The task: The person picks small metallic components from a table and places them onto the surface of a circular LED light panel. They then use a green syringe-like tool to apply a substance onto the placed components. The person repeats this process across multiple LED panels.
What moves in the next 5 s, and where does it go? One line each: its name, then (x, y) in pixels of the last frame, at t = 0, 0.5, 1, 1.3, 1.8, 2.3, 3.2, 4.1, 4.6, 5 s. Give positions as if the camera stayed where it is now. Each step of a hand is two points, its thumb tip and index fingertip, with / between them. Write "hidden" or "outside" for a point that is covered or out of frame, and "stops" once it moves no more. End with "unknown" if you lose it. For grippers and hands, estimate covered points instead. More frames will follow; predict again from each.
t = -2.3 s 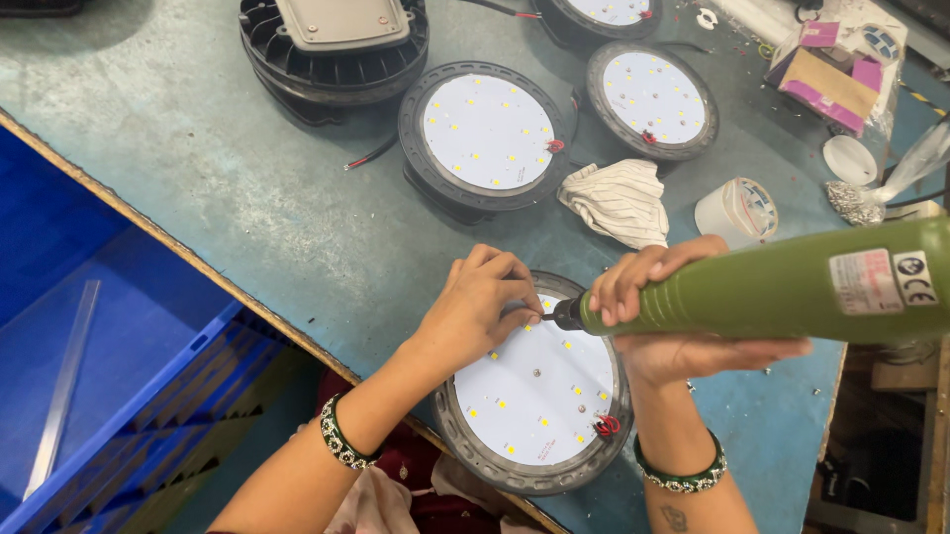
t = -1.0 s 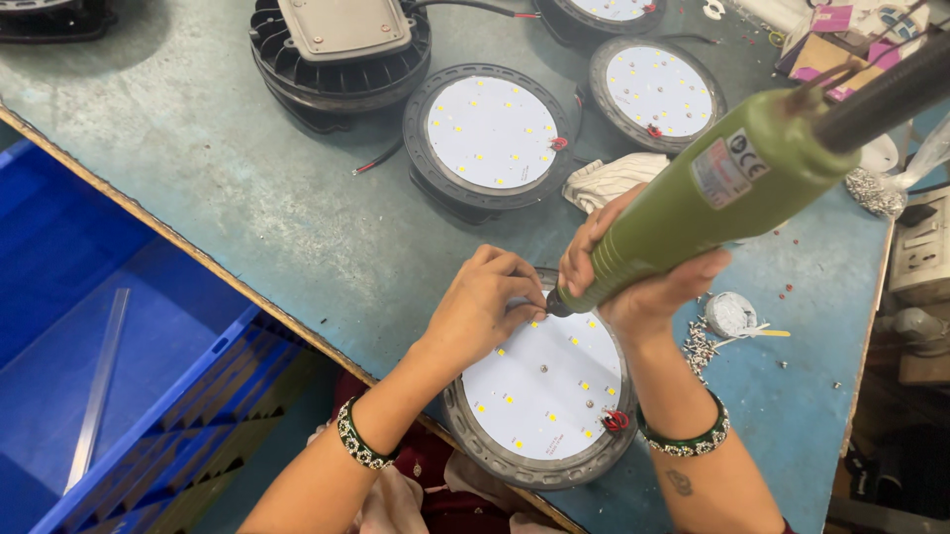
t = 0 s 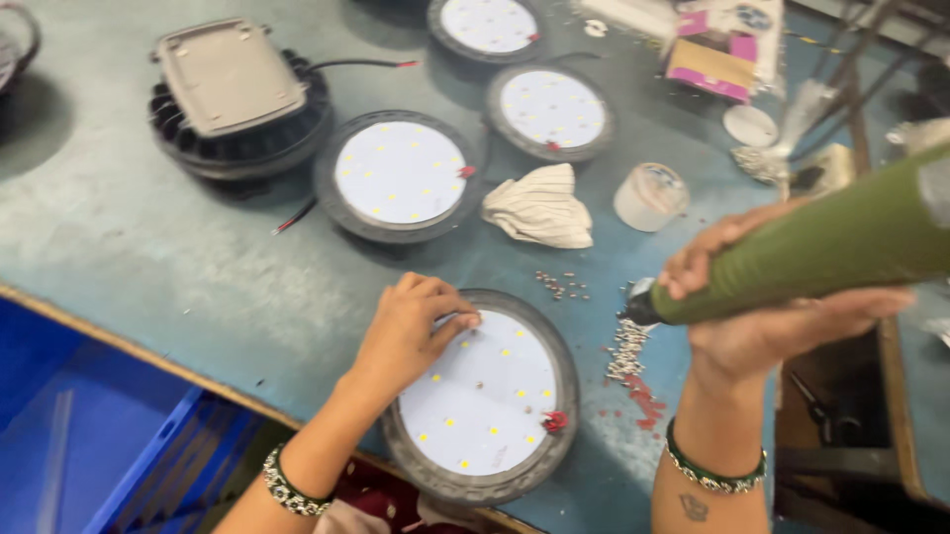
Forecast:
green electric screwdriver: (809, 245) (942, 282) (916, 277) (888, 280) (806, 293) (713, 295) (703, 295) (944, 301) (918, 311) (836, 303)
left hand: (474, 323)/(473, 318) (553, 291)/(554, 290) (570, 297)/(570, 292) (525, 360)/(526, 349) (518, 362)/(522, 354) (517, 359)/(520, 352) (515, 357)/(517, 349) (567, 302)/(570, 288) (575, 297)/(576, 287) (438, 368)/(432, 356)
right hand: (902, 319)/(736, 267) outside/(842, 285) outside/(832, 282) outside/(812, 280) (906, 363)/(702, 316) (781, 347)/(628, 308) (772, 353)/(622, 308) outside/(844, 300) outside/(848, 306) (940, 382)/(765, 306)

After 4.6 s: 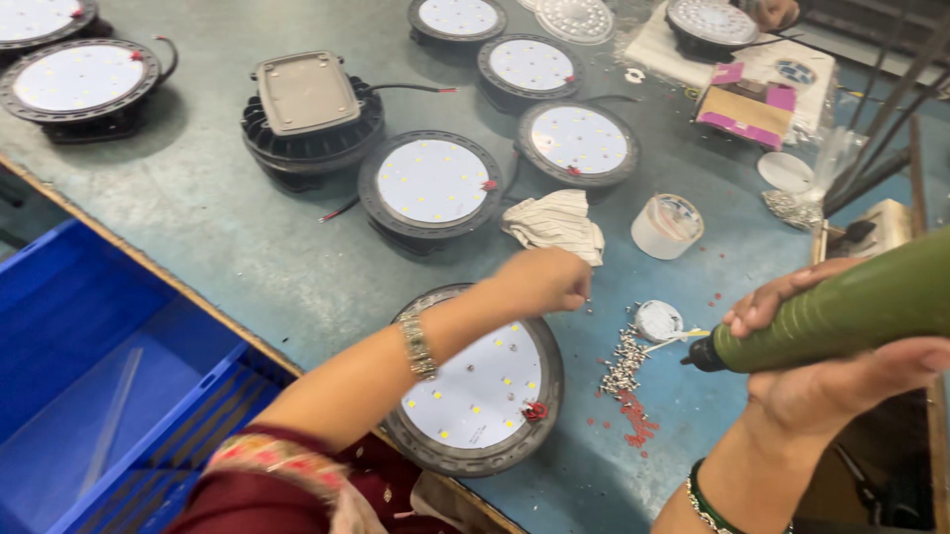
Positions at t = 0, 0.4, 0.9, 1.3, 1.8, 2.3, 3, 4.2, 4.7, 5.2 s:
green electric screwdriver: (853, 309) (777, 299) (702, 307) (570, 258) (553, 250) (527, 238) (485, 221) (470, 221) (482, 233) (558, 260)
left hand: (573, 305)/(575, 296) (428, 345)/(426, 335) (431, 339)/(429, 336) (428, 337)/(428, 329) (425, 335)/(425, 328) (425, 335)/(425, 327) (423, 333)/(424, 326) (398, 368)/(400, 328) (417, 347)/(419, 329) (430, 344)/(428, 339)
right hand: (937, 386)/(804, 311) (856, 369)/(724, 305) (803, 376)/(634, 318) (602, 311)/(506, 271) (589, 294)/(493, 267) (554, 285)/(470, 264) (512, 264)/(449, 248) (485, 269)/(433, 248) (515, 262)/(454, 246) (595, 307)/(514, 268)

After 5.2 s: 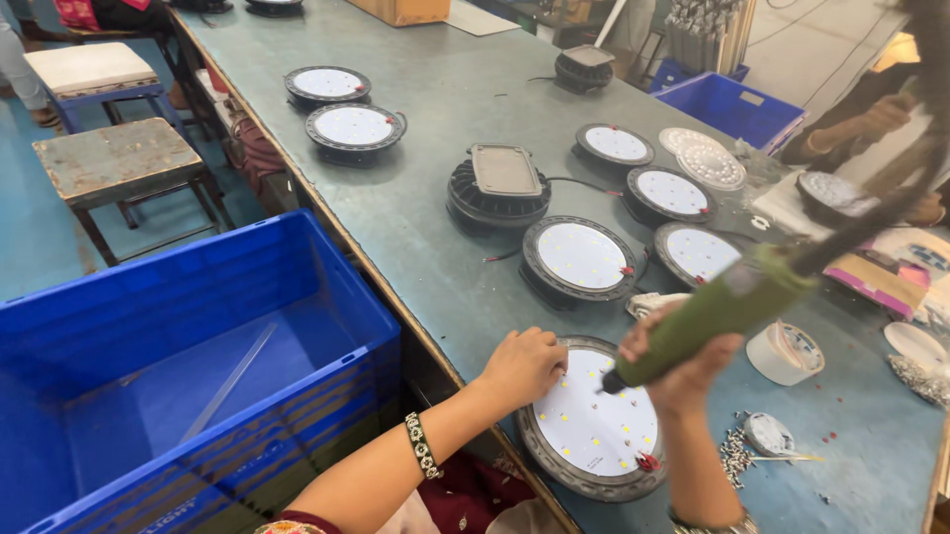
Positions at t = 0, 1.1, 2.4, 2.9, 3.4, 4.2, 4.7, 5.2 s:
green electric screwdriver: (710, 316) outside (746, 399) (718, 393) (667, 340) (640, 346) (738, 355) outside
left hand: (559, 372)/(558, 368) (553, 419)/(550, 408) (546, 415)/(545, 409) (545, 416)/(544, 409) (545, 416)/(547, 408) (543, 422)/(545, 409) (546, 417)/(551, 405) (666, 392)/(671, 388)
right hand: (742, 351)/(663, 319) outside/(900, 473) (803, 458)/(660, 394) (770, 446)/(640, 383) (708, 373)/(603, 353) (682, 380)/(592, 355) (790, 401)/(671, 364) outside

